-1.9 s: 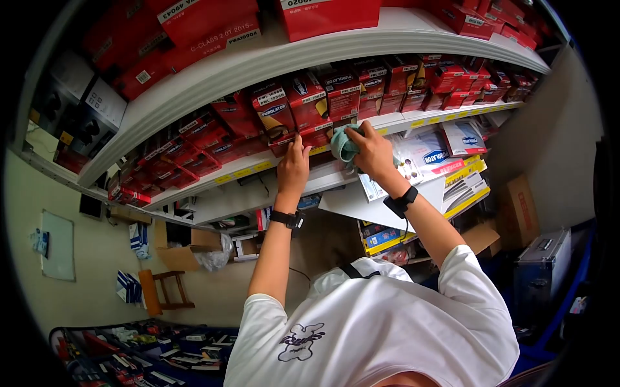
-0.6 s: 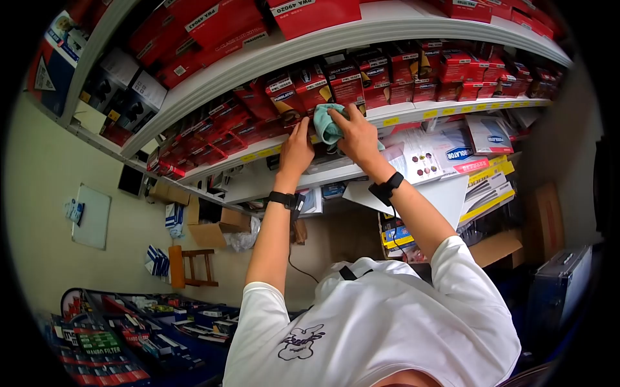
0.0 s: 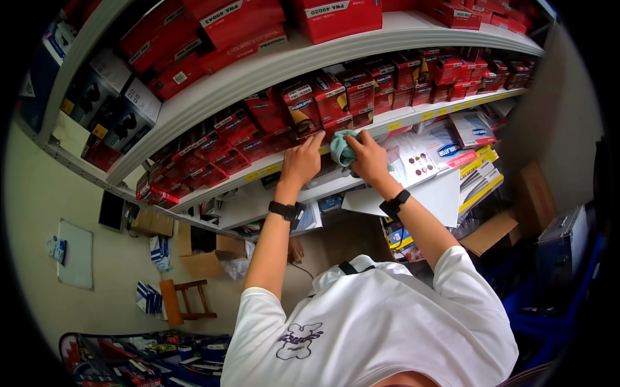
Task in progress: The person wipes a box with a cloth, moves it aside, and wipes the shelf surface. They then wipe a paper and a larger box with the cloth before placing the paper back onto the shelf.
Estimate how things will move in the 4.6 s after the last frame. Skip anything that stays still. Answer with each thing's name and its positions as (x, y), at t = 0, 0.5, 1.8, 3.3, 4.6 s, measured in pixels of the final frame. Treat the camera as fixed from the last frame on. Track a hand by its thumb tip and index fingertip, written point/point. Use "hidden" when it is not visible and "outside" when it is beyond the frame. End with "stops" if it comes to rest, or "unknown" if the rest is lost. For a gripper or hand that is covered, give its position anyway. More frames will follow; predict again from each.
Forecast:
light green cleaning cloth: (343, 148) (309, 149) (305, 129) (335, 111) (358, 118)
left hand: (314, 149)/(320, 133) (301, 158)/(295, 143) (299, 153)/(296, 129) stops
right hand: (354, 159)/(346, 136) (325, 163)/(309, 138) (321, 143)/(305, 115) (350, 126)/(339, 101) (371, 129)/(363, 105)

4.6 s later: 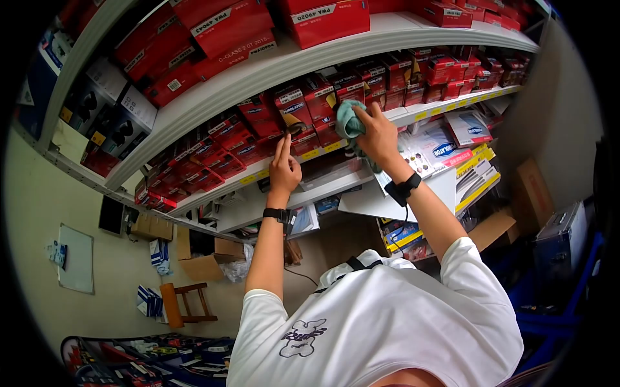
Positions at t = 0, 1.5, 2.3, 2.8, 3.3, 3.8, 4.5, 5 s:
light green cleaning cloth: (350, 120) (279, 176) (271, 157) (269, 158) (270, 161) (268, 159) (245, 167) (249, 170)
left hand: (291, 160)/(288, 132) (235, 185)/(231, 170) (211, 200)/(200, 187) stops
right hand: (362, 131)/(354, 108) (293, 187)/(278, 164) (285, 169)/(272, 145) (283, 170)/(271, 146) (284, 168)/(272, 148) (282, 167)/(270, 148) (259, 173)/(240, 156) (264, 174)/(245, 158)

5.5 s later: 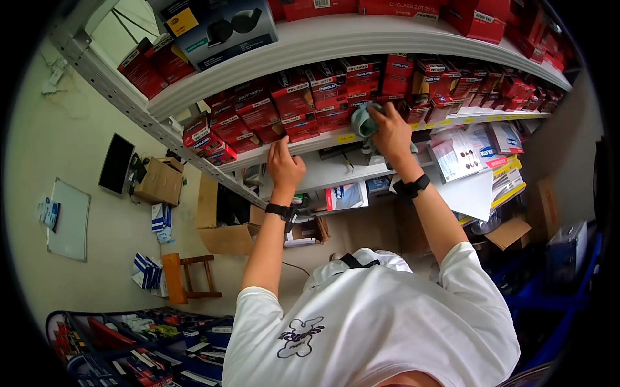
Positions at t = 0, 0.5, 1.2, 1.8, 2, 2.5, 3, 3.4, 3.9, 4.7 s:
light green cleaning cloth: (364, 121) (341, 128) (331, 135) (330, 135) (300, 137) (299, 137) (306, 141) (311, 142) (311, 136) (300, 123)
left hand: (290, 155)/(286, 137) (291, 155)/(287, 137) (291, 156)/(288, 137) (291, 156)/(288, 137) (297, 155)/(291, 139) (294, 156)/(288, 139) (292, 158)/(290, 138) (288, 153)/(287, 134) (286, 143)/(277, 111) (292, 144)/(284, 111)
right hand: (380, 128)/(369, 106) (356, 138)/(344, 113) (348, 144)/(332, 121) (347, 146)/(332, 119) (319, 148)/(297, 127) (316, 144)/(299, 128) (322, 145)/(307, 128) (328, 149)/(312, 131) (328, 146)/(312, 121) (317, 133)/(301, 108)

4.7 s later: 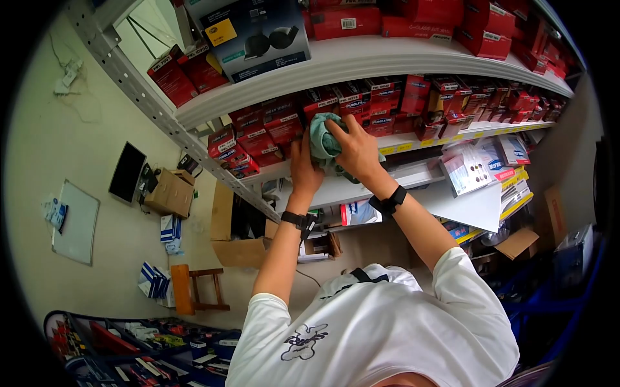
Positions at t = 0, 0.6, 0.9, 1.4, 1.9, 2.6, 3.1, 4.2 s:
light green cleaning cloth: (325, 138) (326, 140) (347, 132) (353, 126) (372, 115) (376, 161) (420, 157) (477, 125)
left hand: (315, 159)/(309, 127) (321, 162)/(308, 130) (315, 161)/(307, 130) (317, 159)/(306, 130) (317, 160)/(306, 131) (331, 174)/(336, 158) (388, 172)/(397, 165) (472, 147)/(482, 132)
right hand: (341, 148)/(328, 124) (341, 152)/(329, 126) (361, 144)/(354, 117) (365, 136)/(359, 109) (385, 126)/(384, 97) (384, 167)/(376, 152) (428, 165)/(427, 147) (480, 138)/(481, 125)

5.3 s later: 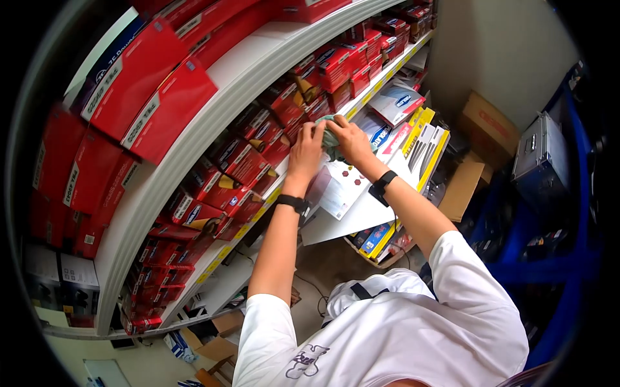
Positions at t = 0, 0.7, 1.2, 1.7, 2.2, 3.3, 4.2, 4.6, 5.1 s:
light green cleaning cloth: (329, 136) (348, 114) (332, 128) (341, 119) (358, 106) (394, 69) (394, 76) (380, 92) (355, 132)
left hand: (319, 143)/(322, 125) (325, 148)/(326, 124) (323, 145)/(322, 123) (336, 139)/(344, 114) (348, 127)/(350, 105) (354, 118)/(357, 106) (354, 118)/(357, 109) (357, 131)/(362, 120) (337, 159)/(341, 147)
right hand: (337, 142)/(327, 122) (359, 116)/(353, 104) (331, 145)/(327, 123) (343, 133)/(337, 116) (366, 113)/(356, 99) (400, 75)/(396, 62) (398, 75)/(395, 62) (384, 90)/(383, 72) (356, 125)/(356, 107)

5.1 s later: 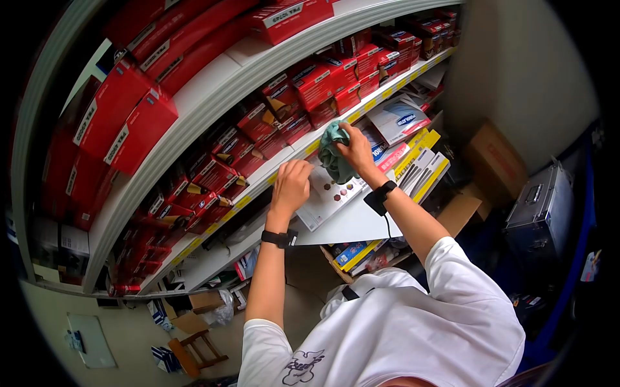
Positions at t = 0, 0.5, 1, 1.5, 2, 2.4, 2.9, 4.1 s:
light green cleaning cloth: (334, 151) (272, 167) (286, 159) (317, 140) (314, 145) (292, 161) (268, 173) (324, 136)
left hand: (305, 178)/(311, 168) (274, 184)/(274, 169) (280, 176)/(280, 161) (311, 147)/(313, 136) (309, 150)/(312, 137) (287, 168)/(288, 155) (264, 187)/(265, 175) (318, 142)/(322, 131)
right hand: (337, 144)/(340, 125) (278, 186)/(271, 174) (294, 179)/(282, 165) (324, 154)/(314, 141) (322, 157)/(311, 142) (300, 175)/(289, 160) (276, 192)/(267, 181) (329, 153)/(324, 138)

